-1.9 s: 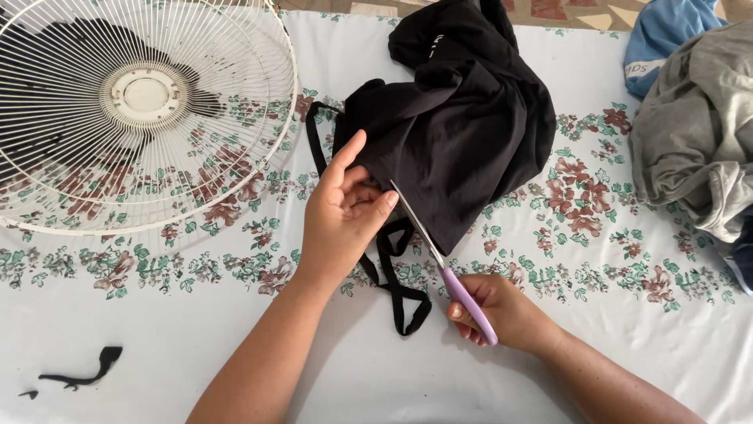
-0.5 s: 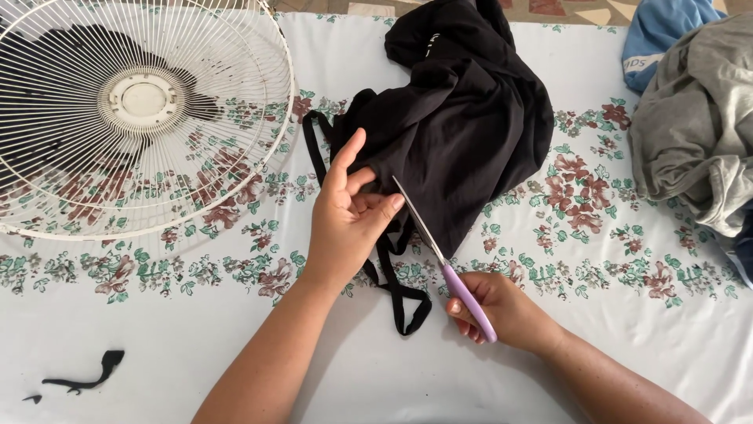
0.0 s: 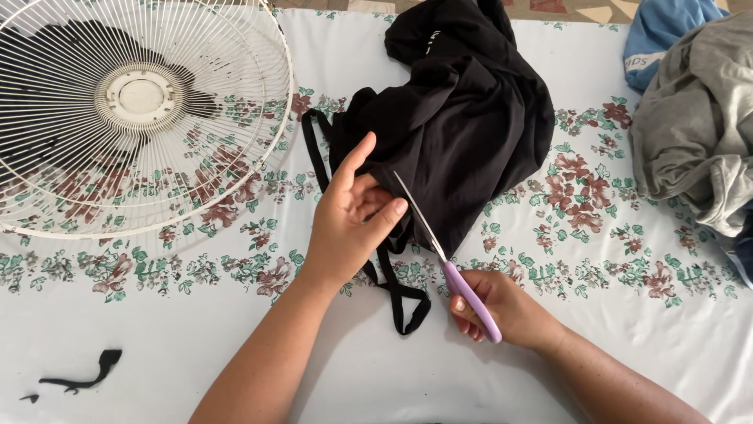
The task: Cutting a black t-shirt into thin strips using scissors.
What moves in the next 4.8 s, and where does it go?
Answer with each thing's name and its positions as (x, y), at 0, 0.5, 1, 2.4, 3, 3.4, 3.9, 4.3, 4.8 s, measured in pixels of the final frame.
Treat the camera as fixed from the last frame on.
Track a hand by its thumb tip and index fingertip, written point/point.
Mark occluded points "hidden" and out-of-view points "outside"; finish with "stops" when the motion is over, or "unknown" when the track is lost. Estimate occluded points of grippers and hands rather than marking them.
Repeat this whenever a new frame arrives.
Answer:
left hand: (403, 204)/(372, 135) (408, 217)/(370, 130) (402, 209)/(367, 130) (391, 195)/(356, 131) (415, 220)/(374, 134) (389, 195)/(359, 131) (406, 210)/(369, 133) (404, 210)/(358, 127) (410, 216)/(357, 126)

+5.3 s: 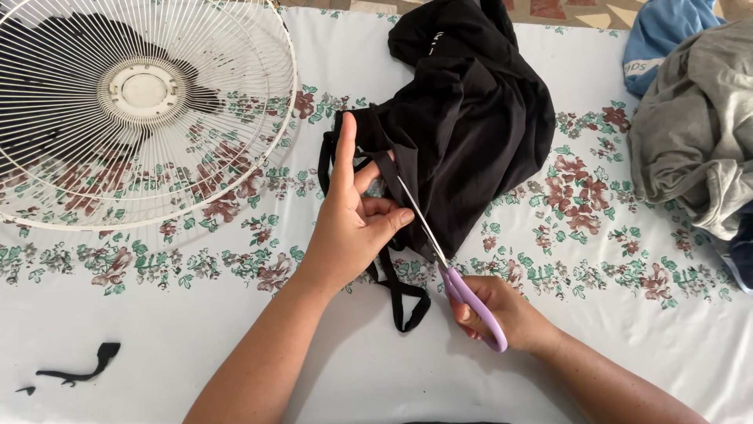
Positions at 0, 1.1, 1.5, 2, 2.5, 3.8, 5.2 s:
purple-handled scissors: (446, 265) (449, 264) (449, 265) (448, 265) (449, 264) (450, 176) (439, 267)
long black fabric strip: (394, 284) (395, 283) (396, 284) (396, 284) (395, 283) (391, 269) (377, 247)
left hand: (410, 210)/(344, 117) (411, 213)/(337, 117) (398, 201)/(339, 117) (407, 208)/(345, 120) (417, 223)/(361, 125) (404, 217)/(365, 142) (364, 177)/(319, 117)
right hand: (449, 307)/(461, 317) (445, 307)/(465, 321) (450, 305)/(464, 318) (449, 306)/(463, 318) (451, 302)/(460, 315) (408, 234)/(417, 221) (459, 313)/(446, 324)

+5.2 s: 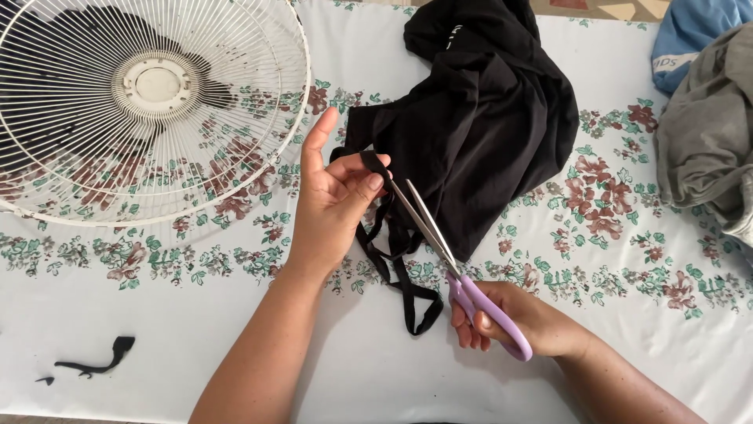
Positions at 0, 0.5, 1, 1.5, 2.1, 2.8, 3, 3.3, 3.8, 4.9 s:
purple-handled scissors: (454, 271) (456, 271) (457, 270) (462, 256) (494, 221) (451, 266) (450, 267) (454, 266) (453, 264) (447, 280)
long black fabric strip: (391, 250) (390, 251) (392, 251) (402, 266) (405, 264) (395, 256) (397, 256) (398, 263) (401, 271) (394, 254)
left hand: (379, 177)/(333, 115) (381, 177)/(335, 111) (396, 191)/(347, 111) (440, 229)/(391, 131) (424, 238)/(420, 149) (378, 162)/(415, 168) (393, 180)/(404, 164) (406, 194)/(409, 164) (413, 201)/(415, 166) (386, 193)/(378, 137)
right hand: (474, 320)/(460, 328) (478, 319)/(460, 326) (478, 320)/(463, 330) (487, 308)/(457, 314) (529, 266)/(470, 279) (470, 315)/(451, 314) (466, 314)/(451, 316) (476, 321)/(448, 325) (476, 320)/(455, 329) (458, 329)/(458, 331)

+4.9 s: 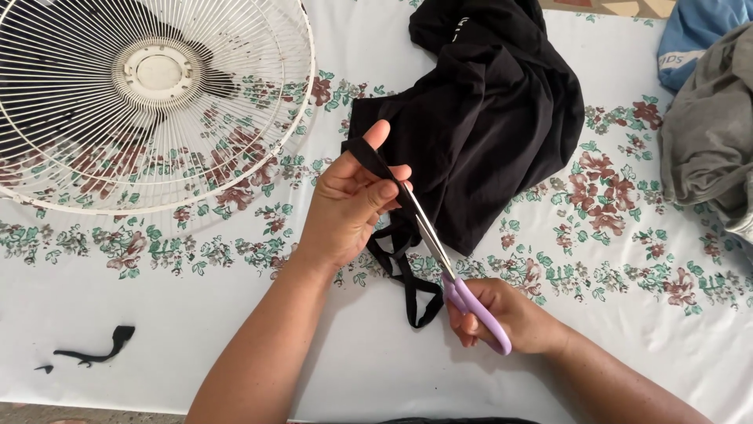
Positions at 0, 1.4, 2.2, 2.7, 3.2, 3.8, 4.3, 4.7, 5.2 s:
purple-handled scissors: (449, 274) (456, 269) (457, 266) (457, 256) (468, 245) (468, 248) (504, 216) (505, 199) (550, 196)
long black fabric strip: (398, 247) (399, 248) (397, 247) (402, 246) (411, 256) (401, 242) (415, 248) (440, 242) (435, 253)
left hand: (391, 185)/(384, 128) (412, 200)/(412, 147) (410, 209)/(410, 149) (403, 171)/(423, 159) (448, 223)/(459, 177) (370, 152)/(383, 124) (422, 200)/(446, 191) (460, 220)/(470, 177) (451, 221)/(466, 185)
right hand: (461, 324)/(460, 326) (475, 320)/(472, 324) (486, 316)/(478, 330) (483, 301)/(475, 319) (491, 293)/(472, 306) (485, 296)/(472, 308) (462, 282)/(457, 245) (454, 273)/(460, 252) (484, 245)/(500, 217)

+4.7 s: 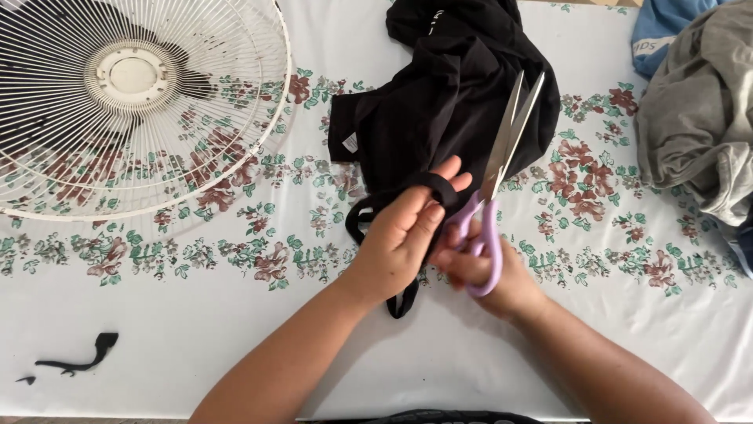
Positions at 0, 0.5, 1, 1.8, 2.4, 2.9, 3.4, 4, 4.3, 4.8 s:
purple-handled scissors: (487, 191) (530, 185) (548, 176) (674, 140) (488, 190) (569, 156) (675, 132) (482, 197) (513, 182) (578, 162)
long black fabric strip: (424, 236) (419, 247) (395, 245) (456, 182) (441, 192) (453, 219) (460, 174) (449, 249) (444, 242) (459, 223)
left hand: (441, 212)/(450, 170) (433, 214)/(447, 177) (350, 214)/(342, 190) (327, 188)/(338, 174) (427, 214)/(419, 206) (410, 230)/(417, 225) (327, 181)/(340, 191) (448, 252)/(460, 244) (414, 248)/(429, 238) (405, 241)/(409, 226)
right hand: (440, 266)/(446, 245) (467, 237)/(483, 208) (493, 226)/(503, 212) (586, 177)/(603, 165) (466, 223)/(473, 196) (523, 214)/(525, 201) (599, 177)/(601, 180) (455, 252)/(463, 246) (478, 238)/(487, 239) (528, 220)/(535, 219)

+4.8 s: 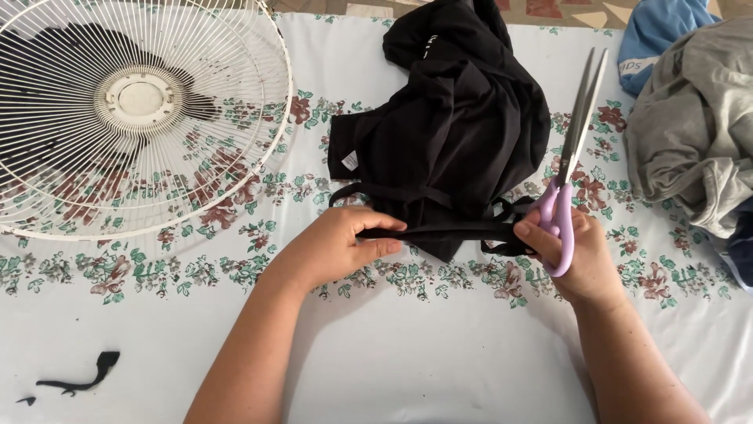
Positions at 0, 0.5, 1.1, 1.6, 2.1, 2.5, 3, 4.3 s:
purple-handled scissors: (565, 173) (501, 217) (574, 172) (531, 177) (486, 207) (547, 182) (616, 160) (520, 201)
long black fabric strip: (453, 232) (457, 271) (447, 245) (455, 239) (436, 261) (440, 251) (457, 226) (456, 220)
left hand: (401, 250)/(405, 235) (465, 282)/(474, 231) (385, 264)/(374, 269) (424, 248)/(427, 235) (416, 269)/(433, 257) (377, 280)/(392, 277) (360, 240)/(379, 246) (420, 234)/(439, 210)
right hand: (519, 229)/(526, 228) (474, 271)/(484, 269) (526, 223)/(533, 225) (497, 214)/(513, 202) (459, 257)/(469, 257) (498, 236)/(508, 232) (557, 208)/(568, 205) (476, 246)/(483, 218)

